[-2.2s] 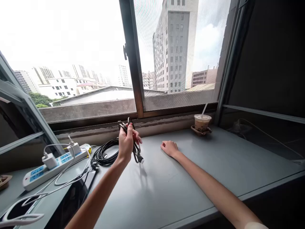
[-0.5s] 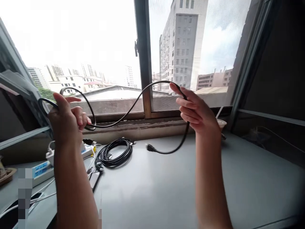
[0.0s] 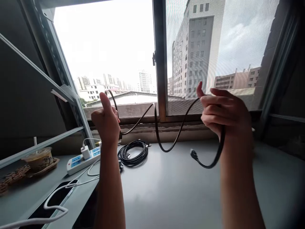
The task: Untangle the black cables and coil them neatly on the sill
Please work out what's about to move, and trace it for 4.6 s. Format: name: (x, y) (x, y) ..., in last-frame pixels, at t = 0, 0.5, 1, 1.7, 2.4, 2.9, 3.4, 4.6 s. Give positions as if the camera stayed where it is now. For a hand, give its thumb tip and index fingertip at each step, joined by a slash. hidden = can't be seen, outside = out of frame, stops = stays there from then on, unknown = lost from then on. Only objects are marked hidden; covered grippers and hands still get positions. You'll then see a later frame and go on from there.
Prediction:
black HDMI cable: (160, 127) (155, 117) (163, 118) (181, 118) (170, 114) (182, 120) (192, 125) (166, 117)
left hand: (103, 94)/(115, 119) (93, 95)/(102, 127) (183, 123)/(162, 135) (165, 116)/(154, 96) (153, 103)/(150, 124) (161, 110)/(163, 130) (177, 128)/(180, 139) (149, 111)/(153, 115)
right hand: (208, 91)/(194, 87) (189, 102)/(187, 94) (173, 98)/(166, 104) (180, 109)/(176, 104) (181, 104)/(198, 115) (185, 101)/(206, 116) (187, 105)/(196, 118) (172, 104)/(178, 89)

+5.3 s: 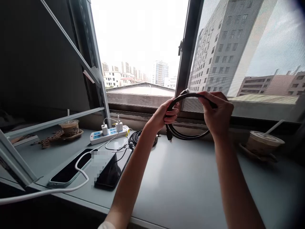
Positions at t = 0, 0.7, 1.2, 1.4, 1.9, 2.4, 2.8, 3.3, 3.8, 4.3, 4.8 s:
black HDMI cable: (191, 116) (202, 114) (218, 117) (213, 118) (200, 117) (214, 119) (206, 118) (205, 113) (201, 108) (193, 112) (185, 124)
left hand: (176, 100)/(177, 107) (174, 93)/(179, 90) (189, 92)/(190, 101) (188, 95)/(184, 104) (178, 95)/(172, 100) (183, 96)/(179, 93) (180, 109)/(175, 113) (175, 97)/(175, 98) (177, 108)/(174, 114) (173, 110)/(173, 114) (171, 118)/(166, 118)
right hand: (200, 97)/(199, 93) (197, 95)/(194, 88) (199, 93)/(195, 90) (194, 95)/(189, 95) (184, 103)/(181, 91) (186, 97)/(187, 94) (199, 94)/(202, 93) (190, 95)/(191, 94) (198, 95)/(201, 93) (198, 100)/(203, 94) (190, 119)/(190, 113)

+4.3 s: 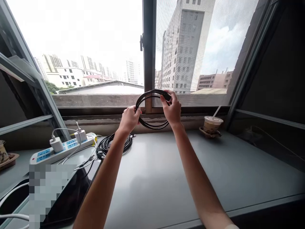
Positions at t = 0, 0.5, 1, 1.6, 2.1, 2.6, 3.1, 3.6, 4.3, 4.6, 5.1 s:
black HDMI cable: (153, 109) (151, 122) (153, 141) stops
black HDMI cable: hidden hidden hidden hidden hidden (112, 142) (116, 142) (115, 125) (131, 112) (127, 99) (128, 96)
left hand: (141, 108)/(142, 113) (141, 117)/(137, 118) (145, 136)/(141, 134) (157, 153)/(157, 149) (157, 150)/(157, 147) (146, 128)/(141, 130) (131, 133)/(127, 134) (107, 103)/(111, 109) (101, 77)/(113, 82) (82, 81)/(96, 84) (80, 88)/(93, 91)
right hand: (161, 97)/(165, 91) (159, 115)/(159, 110) (161, 132)/(163, 132) (162, 133)/(165, 133) (161, 132)/(164, 132) (159, 116)/(158, 115) (157, 108)/(155, 108) (155, 110)/(153, 109) (134, 98)/(126, 108) (172, 82)/(159, 84) (190, 80)/(174, 71)

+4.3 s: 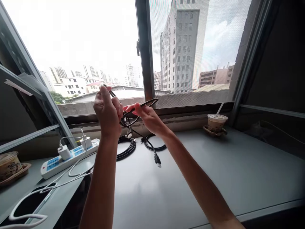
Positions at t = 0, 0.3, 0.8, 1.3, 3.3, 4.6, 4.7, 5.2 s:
black HDMI cable: (131, 118) (126, 105) (126, 103) (138, 105) (144, 117) (146, 110) stops
left hand: (100, 86)/(112, 90) (83, 91)/(96, 93) (81, 99)/(93, 101) (79, 106)/(90, 110) (106, 102)/(107, 106) (95, 103)/(88, 117) (99, 105)/(93, 120) (98, 92)/(101, 105)
right hand: (133, 103)/(126, 114) (169, 84)/(156, 88) (187, 81)/(170, 74) (218, 70)/(193, 56) (174, 74)/(144, 67) (235, 74)/(216, 73) (243, 72)/(219, 76) (203, 87)/(193, 92)

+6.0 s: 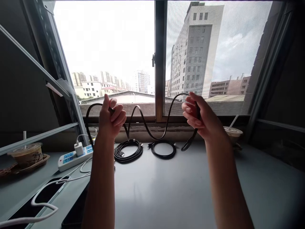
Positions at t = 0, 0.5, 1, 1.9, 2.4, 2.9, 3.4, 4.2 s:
black HDMI cable: (145, 122) (151, 129) (168, 125) (173, 127) (167, 120) (174, 122) (172, 106) (164, 113)
left hand: (107, 93)/(113, 108) (130, 91)/(124, 121) (143, 104)/(145, 122) (160, 109)/(157, 122) (153, 107)/(145, 121) (175, 127)/(173, 146) (161, 109)/(163, 117) (152, 107)/(151, 114)
right hand: (185, 92)/(185, 105) (155, 113)/(154, 117) (181, 103)/(174, 111) (181, 106)/(176, 103) (168, 105)/(175, 117) (169, 109)/(189, 123) (180, 98)/(190, 116) (174, 102)/(178, 88)

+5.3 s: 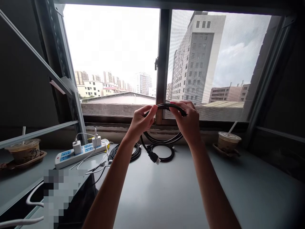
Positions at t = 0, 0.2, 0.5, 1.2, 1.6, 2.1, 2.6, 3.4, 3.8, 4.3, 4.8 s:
black HDMI cable: (163, 125) (157, 127) (158, 129) (160, 127) (168, 127) (166, 137) (163, 146) (162, 151) stops
black HDMI cable: (125, 153) (125, 153) (125, 153) (125, 153) (125, 153) (125, 153) (125, 153) (125, 153) (125, 153) (125, 152) (122, 142)
left hand: (158, 105)/(156, 115) (152, 103)/(148, 115) (148, 102)/(145, 115) (148, 104)/(147, 113) (159, 112)/(157, 115) (159, 136)/(158, 136) (156, 143)/(151, 141) (150, 136)/(147, 134) (151, 125)/(148, 126) (143, 148)/(138, 146) (130, 128)/(130, 133)
right hand: (169, 107)/(170, 104) (163, 110)/(166, 119) (159, 112)/(161, 127) (162, 111)/(160, 104) (170, 110)/(170, 107) (171, 123)/(171, 122) (170, 139)/(171, 138) (173, 133)/(174, 131) (178, 113)/(176, 112) (184, 105)/(183, 100) (181, 106)/(179, 101)

